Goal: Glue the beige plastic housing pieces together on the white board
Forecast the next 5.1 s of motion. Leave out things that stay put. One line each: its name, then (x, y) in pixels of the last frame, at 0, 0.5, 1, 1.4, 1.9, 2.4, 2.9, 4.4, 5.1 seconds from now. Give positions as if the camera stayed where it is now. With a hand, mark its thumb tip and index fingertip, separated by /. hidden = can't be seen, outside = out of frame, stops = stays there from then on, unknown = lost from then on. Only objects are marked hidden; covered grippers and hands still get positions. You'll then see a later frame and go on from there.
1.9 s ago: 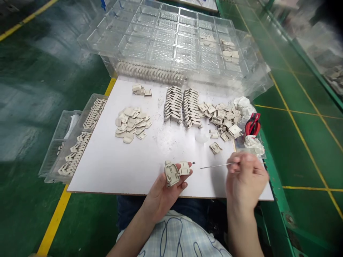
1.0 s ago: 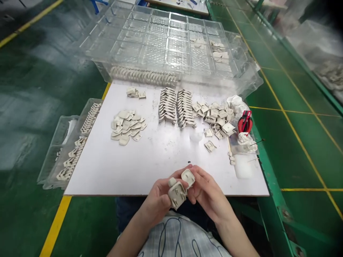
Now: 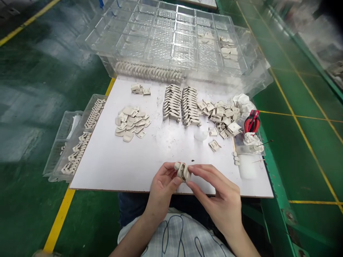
beige housing body with knob: (181, 171) (181, 171) (186, 173) (188, 176) (187, 176) (188, 177) (189, 180) (192, 182) (194, 182)
rounded beige cover plate: (186, 173) (185, 172) (186, 176) (188, 179) (187, 179) (188, 180) (189, 183) (193, 185) (194, 185)
left hand: (181, 175)/(181, 168) (182, 175)/(183, 168) (184, 177)/(187, 178) (185, 180)/(189, 184) (184, 179)/(187, 186) (184, 180)/(186, 187) (184, 184)/(190, 185) (188, 189)/(192, 185) (187, 187)/(192, 186)
right hand: (190, 181)/(188, 171) (188, 181)/(186, 171) (190, 178)/(187, 174) (191, 180)/(191, 183) (189, 180)/(189, 182) (190, 180)/(191, 185) (193, 182)/(192, 184) (196, 191)/(191, 184) (196, 185)/(195, 182)

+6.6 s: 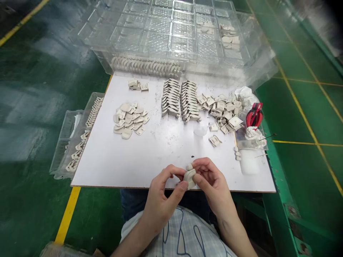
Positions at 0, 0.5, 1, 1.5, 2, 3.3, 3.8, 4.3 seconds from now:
beige housing body with knob: (190, 176) (176, 171) (174, 181) (169, 196) (170, 170) stops
rounded beige cover plate: (190, 178) (178, 170) (174, 178) (169, 197) (169, 167) stops
square beige bracket piece: (215, 141) (215, 141) (198, 177) (184, 190) (182, 162) (181, 160) stops
translucent white glue bottle: (200, 131) (200, 131) (200, 131) (200, 131) (226, 137) (219, 156) (219, 157) (223, 157)
left hand: (185, 180)/(188, 180) (184, 176)/(184, 164) (169, 175)/(185, 176) (161, 197)/(182, 198) (164, 165)/(179, 163) (163, 163)/(179, 163) (163, 163)/(179, 163) (162, 163)/(175, 161)
right hand: (193, 174)/(192, 169) (210, 155)/(213, 158) (206, 178)/(201, 163) (202, 170)/(196, 157) (222, 141)/(224, 137) (215, 144)/(222, 165) (214, 145)/(220, 166) (217, 145)/(224, 166)

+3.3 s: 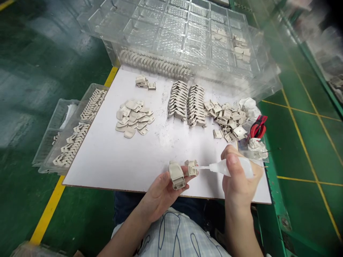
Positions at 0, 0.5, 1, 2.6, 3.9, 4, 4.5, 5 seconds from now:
beige housing body with knob: (177, 176) (176, 175) (176, 175) (187, 174) (186, 178) (189, 181) (195, 197) (178, 172)
rounded beige cover plate: (176, 172) (175, 172) (175, 171) (186, 168) (185, 172) (188, 176) (194, 195) (177, 169)
thin metal needle: hidden hidden hidden (280, 172) (299, 164) (293, 163) (267, 169) (267, 169)
square beige bracket piece: (192, 168) (192, 167) (192, 167) (203, 171) (206, 171) (211, 174) (215, 184) (208, 178)
translucent white glue bottle: (233, 168) (232, 168) (234, 169) (207, 149) stops
left hand: (169, 169)/(186, 169) (169, 169)/(185, 169) (169, 168)/(183, 168) (179, 164)/(195, 167) (178, 167)/(193, 169) (179, 171)/(195, 172) (187, 199)/(205, 195) (178, 173)/(182, 166)
right hand: (228, 154)/(232, 176) (227, 155)/(230, 177) (229, 155)/(233, 177) (328, 177)/(307, 186) (342, 175)/(329, 180) (332, 170)/(322, 175) (218, 178)/(204, 186) (206, 186)/(203, 170)

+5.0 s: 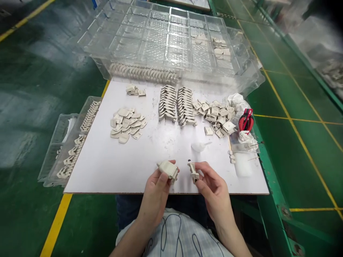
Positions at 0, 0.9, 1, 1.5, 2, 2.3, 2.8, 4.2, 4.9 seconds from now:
beige housing body with knob: (169, 170) (177, 171) (178, 171) (188, 170) (183, 178) (182, 175) (181, 175) (184, 207) (123, 175)
rounded beige cover plate: (168, 168) (177, 169) (178, 169) (189, 169) (185, 178) (183, 175) (182, 175) (186, 207) (124, 173)
square beige bracket piece: (193, 172) (186, 177) (186, 178) (187, 182) (179, 191) (178, 189) (179, 190) (174, 188) (108, 176)
left hand: (166, 171)/(174, 165) (182, 178)/(180, 173) (181, 181)/(185, 178) (180, 181)/(191, 177) (178, 187)/(184, 185) (177, 185)/(183, 183) (175, 187)/(182, 186) (175, 190)/(175, 185) (114, 177)/(117, 167)
right hand: (195, 180)/(193, 166) (184, 182)/(184, 168) (185, 182)/(185, 168) (185, 183)/(184, 173) (180, 190)/(182, 179) (179, 186)/(179, 178) (179, 189)/(179, 178) (180, 194)/(174, 182) (150, 187)/(146, 169)

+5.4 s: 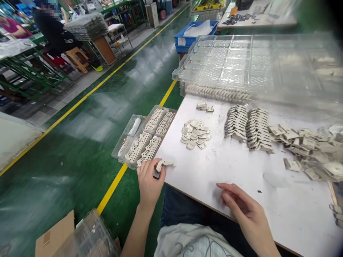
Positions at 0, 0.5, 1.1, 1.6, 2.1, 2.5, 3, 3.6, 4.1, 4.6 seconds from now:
translucent white glue bottle: (273, 179) (273, 179) (273, 179) (273, 179) (273, 179) (273, 179) (342, 191) (327, 201) (319, 198) (312, 194)
beige housing body with knob: hidden (258, 144) (258, 144) (259, 144) (276, 214) (244, 192) (249, 188) (252, 190) stops
left hand: (161, 166)/(162, 161) (178, 176)/(183, 168) (223, 179)/(231, 182) (222, 178)/(230, 181) (262, 195)/(286, 216) (245, 185)/(252, 187) (250, 183)/(256, 181) (252, 186)/(260, 183) (251, 186)/(261, 185) (252, 187)/(262, 187)

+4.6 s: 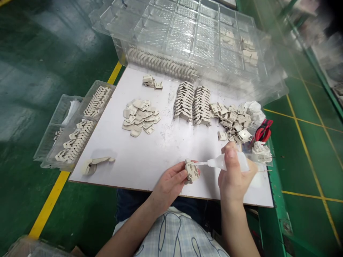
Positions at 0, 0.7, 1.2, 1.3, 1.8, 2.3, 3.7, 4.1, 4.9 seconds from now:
thin metal needle: (264, 171) (264, 171) (264, 171) (264, 171) (264, 171) (264, 171) (264, 171) (272, 171) (294, 173)
translucent white glue bottle: (229, 162) (233, 165) (234, 167) (233, 169) (237, 170) (237, 150) (198, 136) stops
beige housing body with knob: (191, 171) (191, 171) (191, 171) (191, 170) (191, 171) (191, 170) (149, 190) (178, 187) (184, 177)
rounded beige cover plate: hidden hidden hidden hidden hidden hidden (166, 181) (198, 182) (201, 173)
left hand: (189, 169)/(198, 165) (189, 169)/(198, 164) (189, 169)/(198, 163) (189, 168)/(198, 163) (190, 169)/(199, 162) (189, 170)/(198, 163) (135, 185)/(155, 186) (175, 179)/(190, 182) (182, 169)/(194, 171)
right hand: (227, 149)/(227, 170) (232, 152)/(230, 172) (230, 154)/(231, 175) (230, 156)/(231, 177) (233, 157)/(236, 178) (245, 144)/(226, 150) (168, 169)/(165, 175) (245, 163)/(238, 160) (309, 165)/(291, 174)

